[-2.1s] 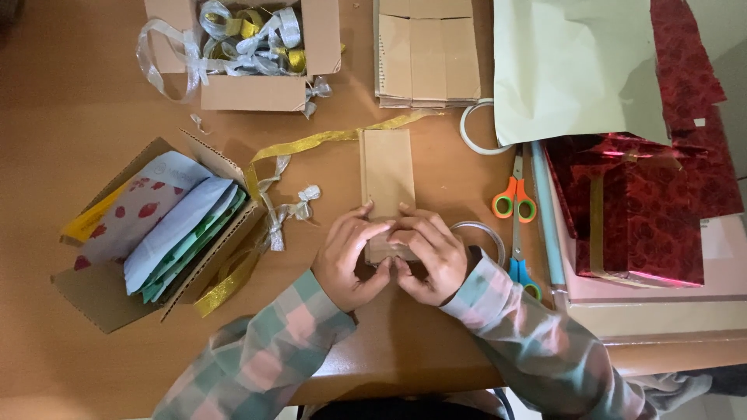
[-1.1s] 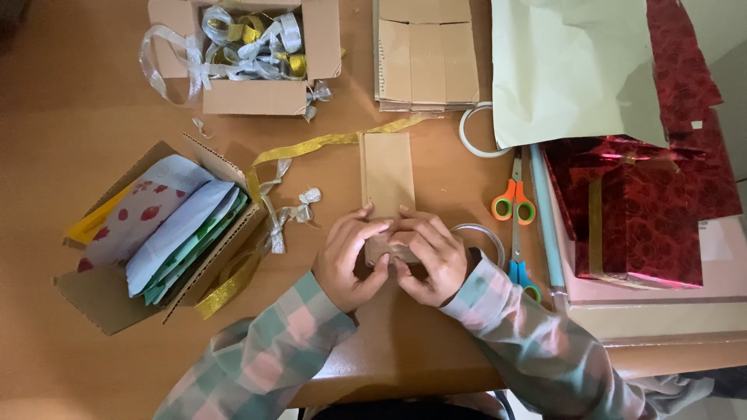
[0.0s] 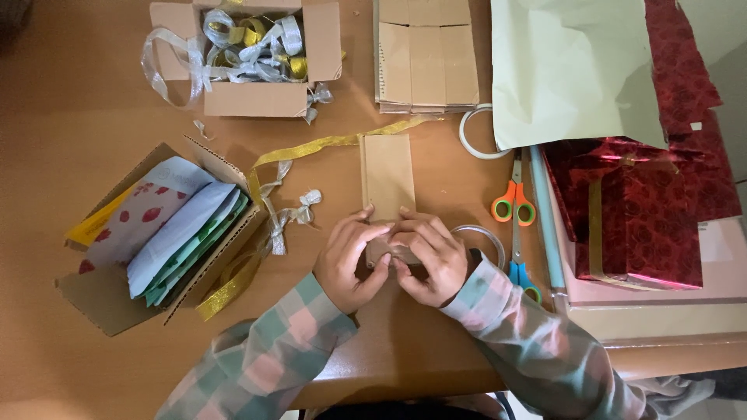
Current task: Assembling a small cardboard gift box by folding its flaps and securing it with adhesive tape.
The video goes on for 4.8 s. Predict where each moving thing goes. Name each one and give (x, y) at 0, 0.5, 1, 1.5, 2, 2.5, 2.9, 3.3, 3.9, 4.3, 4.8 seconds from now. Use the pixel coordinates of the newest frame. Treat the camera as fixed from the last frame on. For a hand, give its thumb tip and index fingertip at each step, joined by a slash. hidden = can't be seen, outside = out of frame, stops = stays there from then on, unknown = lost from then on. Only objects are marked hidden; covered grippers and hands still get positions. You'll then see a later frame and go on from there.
left hand: (389, 253)/(391, 225) (391, 254)/(390, 226) (393, 260)/(391, 226) (395, 261)/(389, 226) (395, 261)/(390, 225) (393, 261)/(390, 226) (394, 260)/(389, 224) (394, 262)/(391, 226) (400, 277)/(391, 239) (485, 345)/(476, 300) (493, 276)/(471, 232)
right hand: (394, 258)/(391, 249) (400, 254)/(394, 249) (402, 258)/(391, 244) (398, 262)/(393, 245) (397, 263)/(392, 246) (396, 263)/(391, 246) (396, 261)/(393, 248) (396, 263)/(391, 246) (399, 262)/(398, 243) (487, 278)/(499, 259) (477, 280)/(508, 247)

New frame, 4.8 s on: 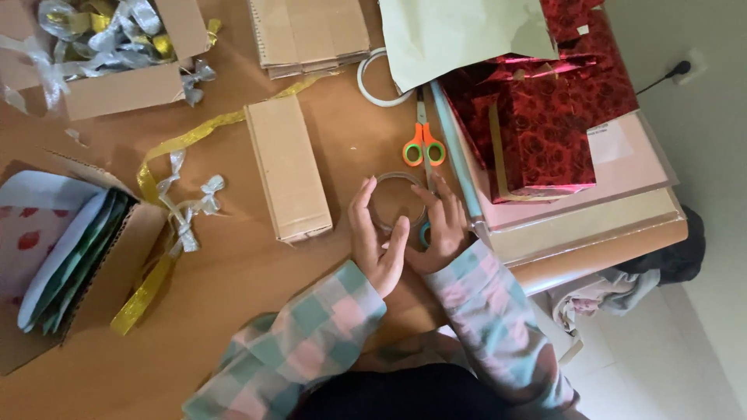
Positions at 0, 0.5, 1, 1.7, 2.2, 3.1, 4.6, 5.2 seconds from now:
clear adhesive tape roll: (397, 202) (397, 202) (397, 202) (397, 202) (395, 193) (396, 193) (468, 145) (459, 156)
blue-handled scissors: (430, 196) (430, 196) (430, 196) (430, 196) (430, 196) (438, 194) (560, 129) (585, 119)
left hand: (401, 217)/(371, 179) (400, 209)/(372, 172) (401, 209)/(376, 171) (406, 208)/(380, 169) (409, 219)/(384, 166) (411, 218)/(373, 166) (492, 172)/(449, 108) (483, 182)/(436, 125)
right hand: (395, 226)/(414, 186) (399, 220)/(406, 191) (396, 224)/(414, 190) (428, 212)/(420, 186) (439, 207)/(426, 182) (443, 203)/(429, 186) (549, 142)/(570, 88) (477, 201)/(478, 184)

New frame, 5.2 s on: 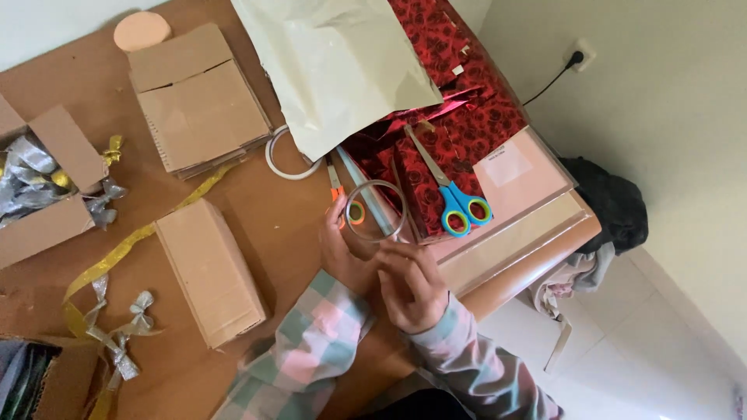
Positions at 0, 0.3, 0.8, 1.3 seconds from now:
right hand: (381, 271)/(376, 258) (381, 256)/(394, 225) (381, 243)/(396, 206) (382, 245)/(394, 213)

